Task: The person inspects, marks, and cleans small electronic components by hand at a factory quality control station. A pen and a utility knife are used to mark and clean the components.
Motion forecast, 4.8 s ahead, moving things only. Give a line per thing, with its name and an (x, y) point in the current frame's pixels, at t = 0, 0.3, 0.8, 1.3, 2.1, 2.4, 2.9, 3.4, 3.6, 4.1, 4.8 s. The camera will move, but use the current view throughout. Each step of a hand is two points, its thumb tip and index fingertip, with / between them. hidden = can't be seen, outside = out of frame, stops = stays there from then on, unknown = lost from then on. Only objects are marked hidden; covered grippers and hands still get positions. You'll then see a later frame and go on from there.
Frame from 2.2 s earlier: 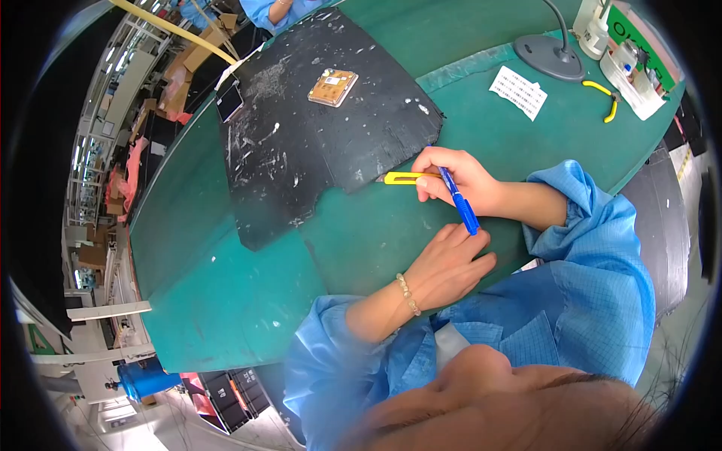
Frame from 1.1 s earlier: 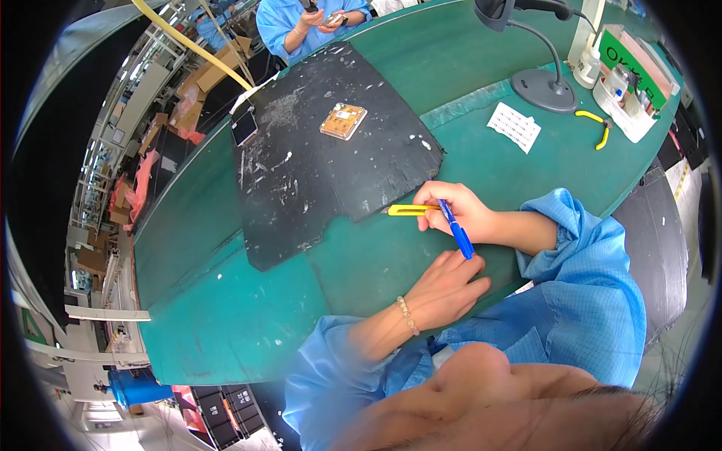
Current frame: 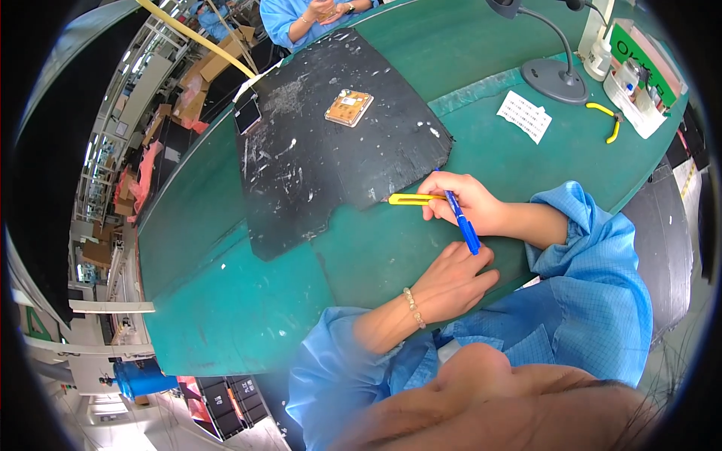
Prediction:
yellow utility knife: (425, 200) (422, 191) (420, 186) (416, 184) (423, 188) stops
right hand: (432, 205)/(423, 198) (431, 200)/(420, 191) (433, 198)/(417, 182) (432, 194)/(417, 182) (431, 193)/(426, 192) stops

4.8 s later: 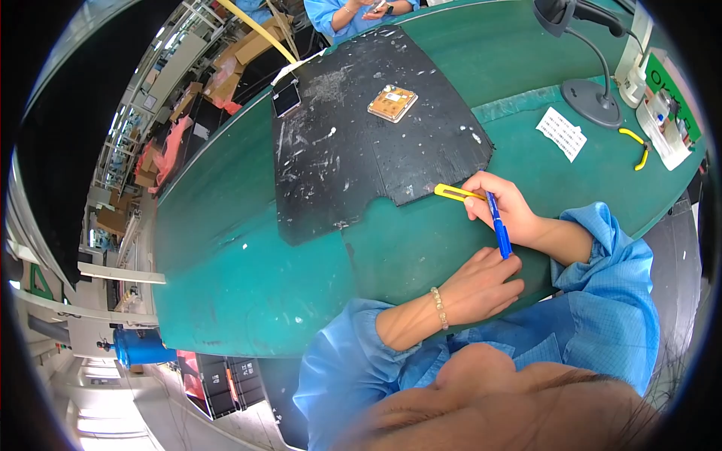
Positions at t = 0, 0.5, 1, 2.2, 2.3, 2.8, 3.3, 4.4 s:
yellow utility knife: (464, 195) (466, 196) (465, 194) (501, 122) (509, 108) (517, 133) (524, 139) (524, 139)
blue marker pen: (496, 221) (496, 222) (495, 221) (517, 166) (520, 140) (526, 136) (522, 134) (522, 168)
left hand: (511, 299)/(512, 290) (513, 302)/(513, 291) (511, 295)/(504, 292) (504, 276)/(511, 272) stops
right hand: (467, 202)/(466, 197) (466, 205)/(465, 197) (466, 202)/(464, 196) (497, 139)/(493, 124) (506, 126)/(501, 106) (523, 128)/(517, 107) (521, 126)/(514, 111) (512, 147)/(510, 147)

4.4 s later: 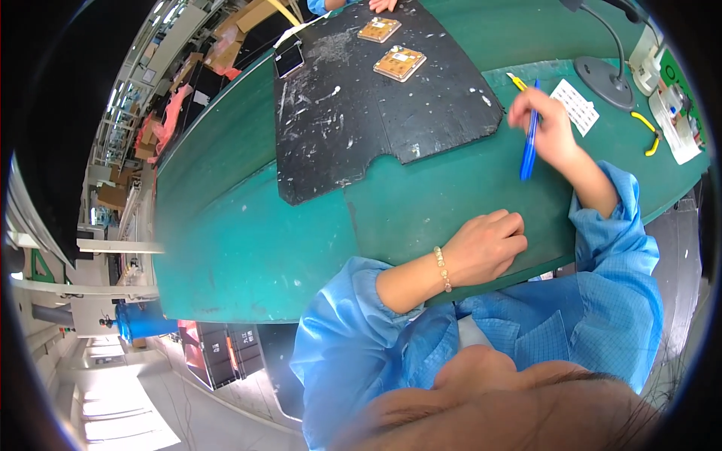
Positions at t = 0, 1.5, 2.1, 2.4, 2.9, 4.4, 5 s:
blue marker pen: (530, 138) (506, 213) (510, 188) (499, 148) (503, 171) (508, 153) (524, 153)
square module with orange circuit board and black face: (399, 63) (396, 65) (437, 92) (454, 128) (457, 174) (436, 162) (462, 177)
left hand: (509, 250)/(513, 249) (408, 88)/(380, 52) (445, 124)/(410, 80) (467, 157)/(434, 110) (450, 174)/(449, 152) (431, 161)/(425, 153) (460, 179)/(452, 168)
right hand: (520, 115)/(518, 115) (488, 199)/(489, 201) (482, 179)/(478, 171) (473, 143)/(460, 123) (474, 170)/(459, 154) (469, 158)/(480, 163) (482, 148)/(490, 157)

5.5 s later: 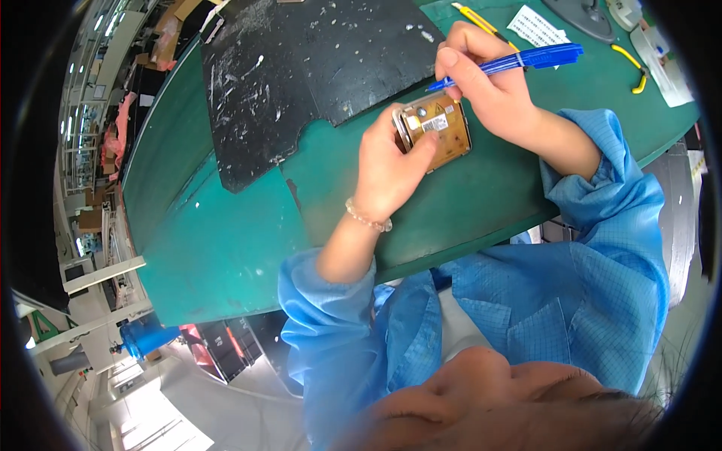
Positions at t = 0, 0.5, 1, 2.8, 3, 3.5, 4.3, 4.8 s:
blue marker pen: (505, 64) (479, 72) (484, 76) (487, 122) (488, 125) (476, 140) (473, 145) (464, 159)
square module with orange circuit board and black face: (434, 132) (438, 134) (439, 134) (417, 94) (419, 98) (411, 115) (411, 123) (415, 143)
left hand: (431, 132)/(420, 121) (438, 133)/(424, 125) (440, 135)/(426, 125) (400, 124)/(378, 76) (409, 127)/(384, 80) (433, 141)/(399, 80) (392, 125)/(390, 79) (430, 133)/(407, 88)
right hand: (441, 59)/(456, 77) (413, 83)/(439, 90) (417, 84)/(440, 93) (439, 142)/(420, 31) (438, 149)/(423, 40) (432, 155)/(413, 64) (426, 165)/(412, 77) (428, 178)/(399, 90)

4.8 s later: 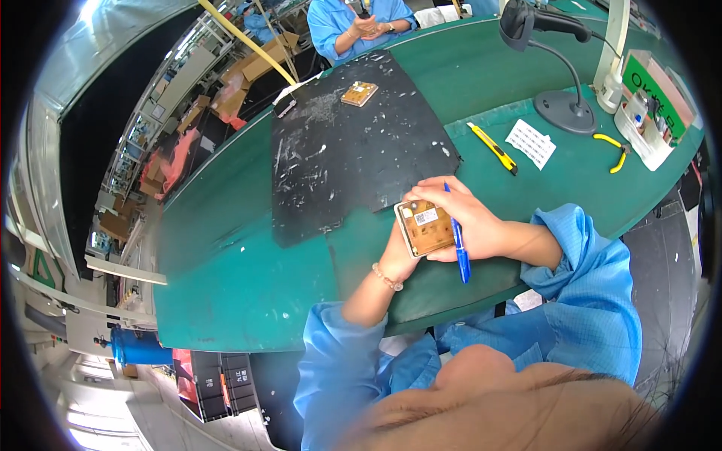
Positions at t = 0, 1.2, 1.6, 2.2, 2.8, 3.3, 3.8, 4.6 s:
blue marker pen: (458, 238) (506, 183) (506, 191) (494, 197) (484, 208) (491, 208) (495, 208) (503, 207)
square module with orange circuit board and black face: (426, 227) (433, 168) (492, 76) (495, 70) (487, 69) (491, 69) (485, 65) (487, 75)
left hand: (438, 221)/(426, 188) (428, 158)/(427, 152) (489, 65)/(486, 61) (487, 59)/(481, 55) (488, 58)/(482, 54) (491, 56)/(483, 53) (486, 52)/(476, 50) (494, 63)/(482, 62)
right hand: (433, 253)/(418, 188) (482, 169)/(475, 131) (486, 175)/(485, 154) (475, 189)/(474, 167) (467, 195)/(463, 175) (473, 193)/(471, 175) (472, 199)/(476, 176) (476, 192)/(479, 173)

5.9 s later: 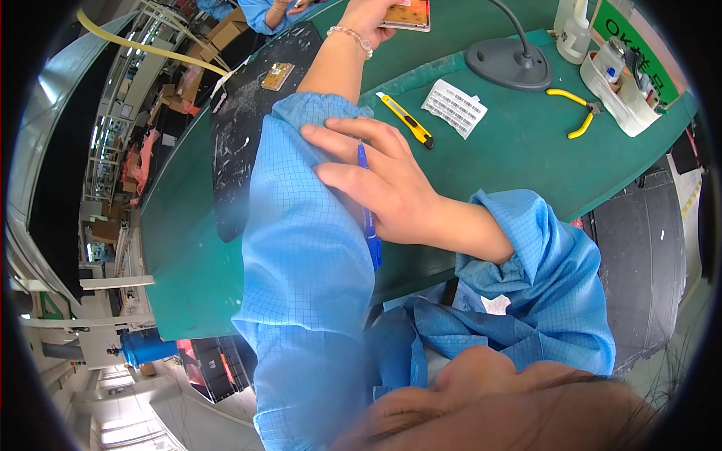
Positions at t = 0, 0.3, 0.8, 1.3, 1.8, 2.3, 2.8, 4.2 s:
blue marker pen: (368, 207) (370, 203) (369, 202) (365, 217) (401, 224) (434, 205) (448, 188) (374, 247)
square module with orange circuit board and black face: (405, 9) (408, 12) (404, 14) (375, 51) (186, 308) (304, 330) (358, 296) hidden
left hand: outside/(397, 4) (404, 2)/(401, 6) outside/(396, 1) (375, 38)/(367, 39) (178, 309)/(177, 294) (298, 331)/(299, 329) (354, 302)/(350, 302) (295, 83)/(269, 69)
right hand: (343, 188)/(331, 171) (343, 184)/(331, 167) (340, 183)/(323, 167) (346, 202)/(325, 192) (376, 214)/(367, 216) (404, 179)/(403, 182) (425, 162)/(417, 169) (368, 233)/(355, 232)

